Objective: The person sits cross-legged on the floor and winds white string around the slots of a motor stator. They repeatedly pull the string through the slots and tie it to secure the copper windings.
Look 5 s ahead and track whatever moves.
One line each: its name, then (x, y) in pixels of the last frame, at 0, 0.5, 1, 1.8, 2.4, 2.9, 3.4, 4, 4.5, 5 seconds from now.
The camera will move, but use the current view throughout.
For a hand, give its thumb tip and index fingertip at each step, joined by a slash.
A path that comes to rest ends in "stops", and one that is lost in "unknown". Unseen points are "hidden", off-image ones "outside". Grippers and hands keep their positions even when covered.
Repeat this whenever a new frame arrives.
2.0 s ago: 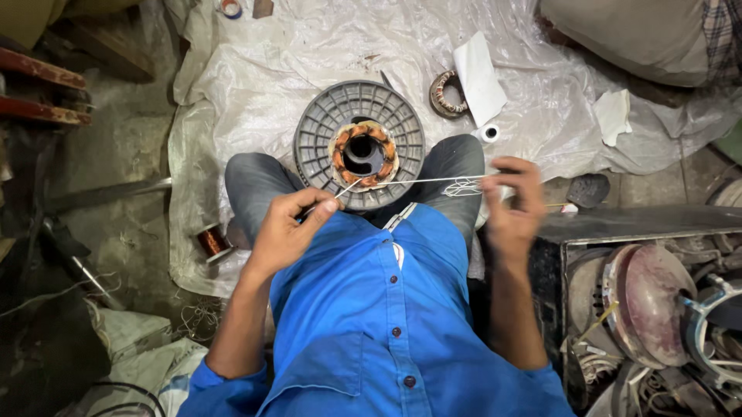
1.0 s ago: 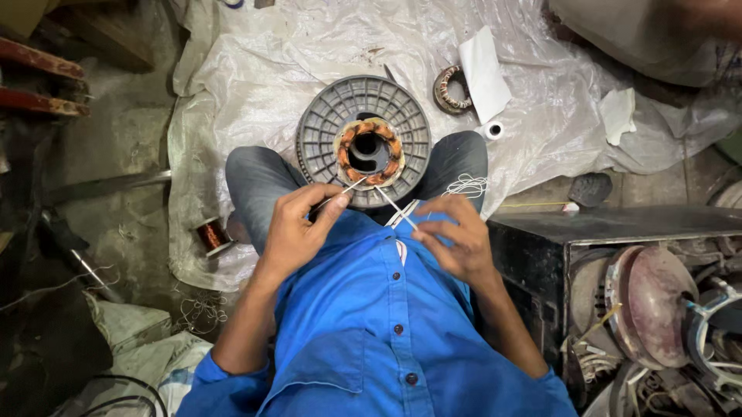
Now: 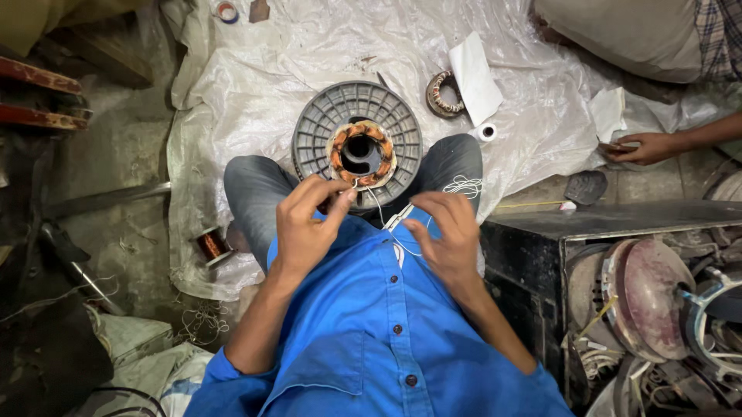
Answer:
white string: (388, 227) (456, 191) (456, 191) (450, 195) (453, 191) (458, 192) (469, 191) (471, 193) (472, 192) (453, 190)
left hand: (352, 193)/(346, 188) (349, 194)/(346, 189) (353, 195)/(349, 190) (352, 192)/(349, 195) (347, 192)/(348, 191) (356, 202)/(355, 194) (352, 212)/(349, 206) (351, 203)/(351, 191) (352, 201)/(351, 182) (345, 199)/(338, 185)
right hand: (401, 222)/(414, 206) (367, 217)/(371, 207) (380, 209)/(379, 200) (364, 221)/(366, 215) (365, 217)/(368, 212) (362, 223)/(364, 213) (363, 213)/(362, 198) (370, 205)/(371, 192) (364, 210)/(361, 198) (353, 194)/(355, 186)

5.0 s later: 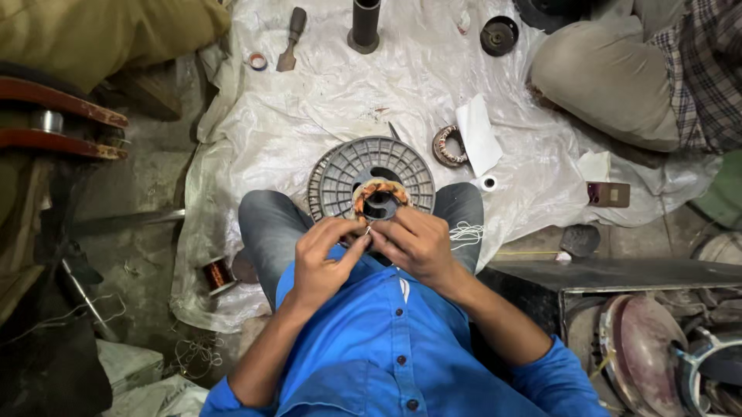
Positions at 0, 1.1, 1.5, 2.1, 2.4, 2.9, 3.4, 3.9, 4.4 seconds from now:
white string: (465, 235) (469, 235) (472, 231) (471, 233) (470, 236) (369, 231) (470, 235) (470, 226) (472, 222)
left hand: (366, 238)/(361, 225) (365, 249)/(359, 246) (365, 246)/(359, 244) (355, 230)/(348, 229) (359, 234)/(353, 226) (364, 238)/(359, 231) (364, 241)/(359, 239) (363, 232)/(359, 231) (369, 233)/(366, 235)
right hand: (373, 234)/(376, 226) (378, 253)/(376, 241) (374, 244)/(374, 234) (375, 223)/(377, 213) (370, 243)/(359, 233) (363, 220)/(370, 214) (379, 213)/(387, 207) (379, 208)/(388, 201) (380, 208)/(388, 199)

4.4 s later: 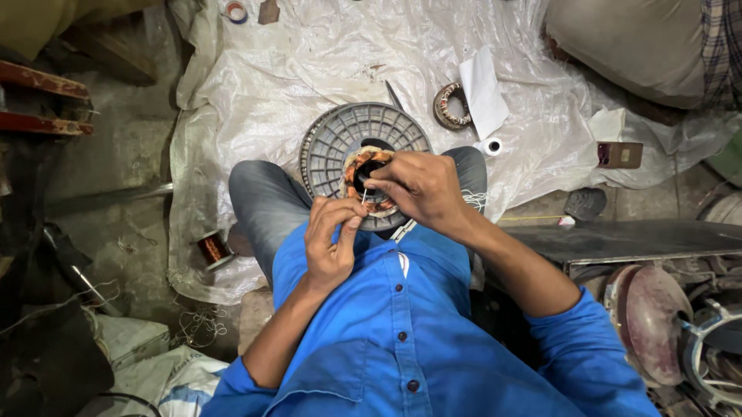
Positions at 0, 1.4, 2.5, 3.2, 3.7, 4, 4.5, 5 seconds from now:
copper-wound motor stator: (369, 176) (376, 178) (379, 170) stops
white string: (473, 200) (475, 207) (482, 200) (429, 265) (457, 241) (448, 239) (441, 237) (393, 216)
left hand: (360, 214)/(357, 216) (364, 212)/(359, 211) (369, 205)/(370, 197) (360, 208)/(363, 200) (369, 203)/(371, 197) (369, 202)/(368, 195) (338, 194)/(350, 185) (384, 243)/(383, 228)
right hand: (372, 185)/(381, 175) (384, 188)/(390, 180) (378, 181)/(387, 171) (469, 310)/(464, 303) (448, 189)/(450, 180) (443, 191)/(442, 187) (474, 189)/(475, 183) (401, 242)/(408, 231)

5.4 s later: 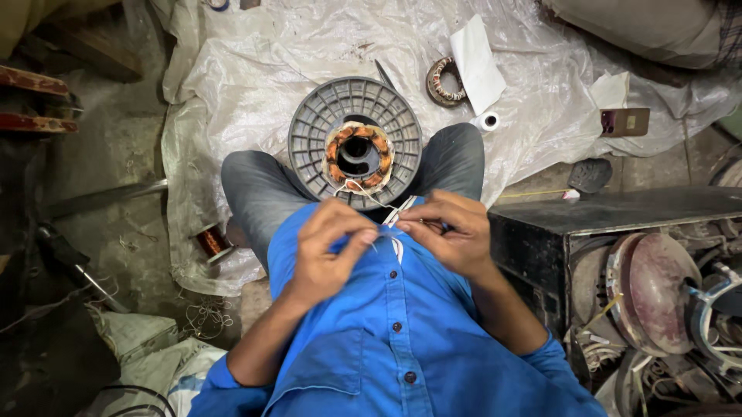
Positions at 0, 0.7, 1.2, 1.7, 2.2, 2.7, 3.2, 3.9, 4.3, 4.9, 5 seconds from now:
white string: (377, 202) (423, 200) (410, 202) (411, 192) (359, 196) (399, 218) (384, 208) stops
left hand: (373, 233)/(369, 228) (319, 207)/(321, 208) (425, 247)/(416, 246) (376, 227)/(369, 213) (355, 218)/(359, 221) (340, 197)/(329, 159) (349, 212)/(345, 191) (356, 212)/(348, 182) (358, 210)/(350, 184) stops
right hand: (402, 223)/(406, 212) (500, 182)/(497, 182) (468, 177)/(452, 161) (382, 226)/(384, 215) (385, 223)/(392, 216) (408, 189)/(411, 188) (398, 179)/(402, 176) (379, 173)/(384, 170) (383, 170)/(385, 167) (377, 177)/(381, 172) (375, 181)/(379, 176)

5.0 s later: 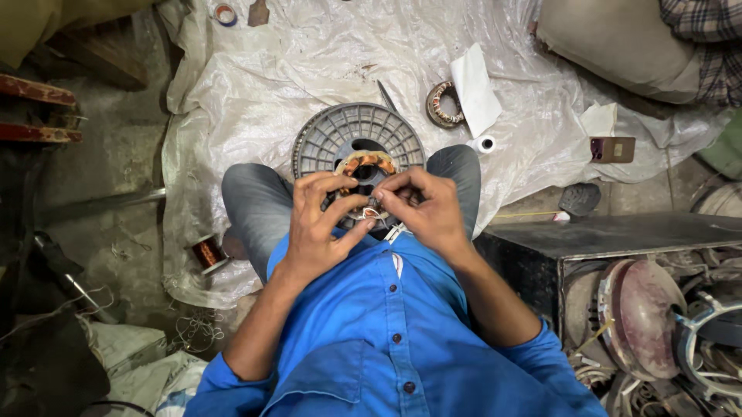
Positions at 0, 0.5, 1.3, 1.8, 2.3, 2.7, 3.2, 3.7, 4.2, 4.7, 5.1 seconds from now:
white string: (388, 227) (396, 232) (411, 215) (356, 270) (351, 266) (357, 270) (350, 280) (390, 255) (381, 247) (356, 246) (356, 249)
left hand: (371, 223)/(364, 201) (371, 220)/(370, 205) (366, 268)/(363, 260) (389, 251)/(389, 244) (378, 252)/(374, 247) (418, 260)/(418, 257) (425, 300)/(427, 292) (313, 221)/(351, 224) (252, 219)/(317, 204) (230, 229)/(300, 199) (195, 223)/(257, 197)
right hand: (382, 195)/(386, 191) (380, 202)/(379, 194) (416, 240)/(415, 230) (390, 263)/(389, 256) (383, 243)/(378, 230) (378, 373)/(369, 342) (395, 252)/(383, 238) (553, 199)/(552, 197) (615, 202)/(615, 197) (428, 209)/(434, 179) (476, 224)/(470, 211)

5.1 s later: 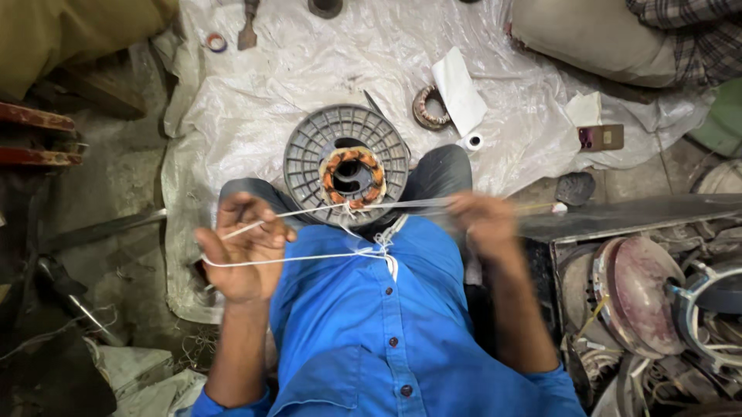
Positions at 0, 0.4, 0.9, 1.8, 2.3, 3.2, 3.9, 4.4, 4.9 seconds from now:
white string: (348, 249) (311, 234) (283, 229) (278, 216) (367, 215) (396, 227) (345, 238) (378, 259) (375, 280)
left hand: (189, 232)/(247, 203) (170, 251)/(236, 222) (38, 306)/(84, 240) (112, 211)/(152, 174) (264, 144)/(280, 85) (372, 182)/(389, 168) (338, 209)/(335, 198) (340, 206)/(343, 196) (348, 205)/(349, 193)
right hand: (467, 218)/(460, 206) (525, 188)/(540, 149) (496, 203)/(492, 193) (385, 217)/(406, 210) (404, 237)/(401, 220) (430, 250)/(438, 233) (350, 294)/(353, 285) (431, 328)/(431, 321) (358, 243)/(367, 220)

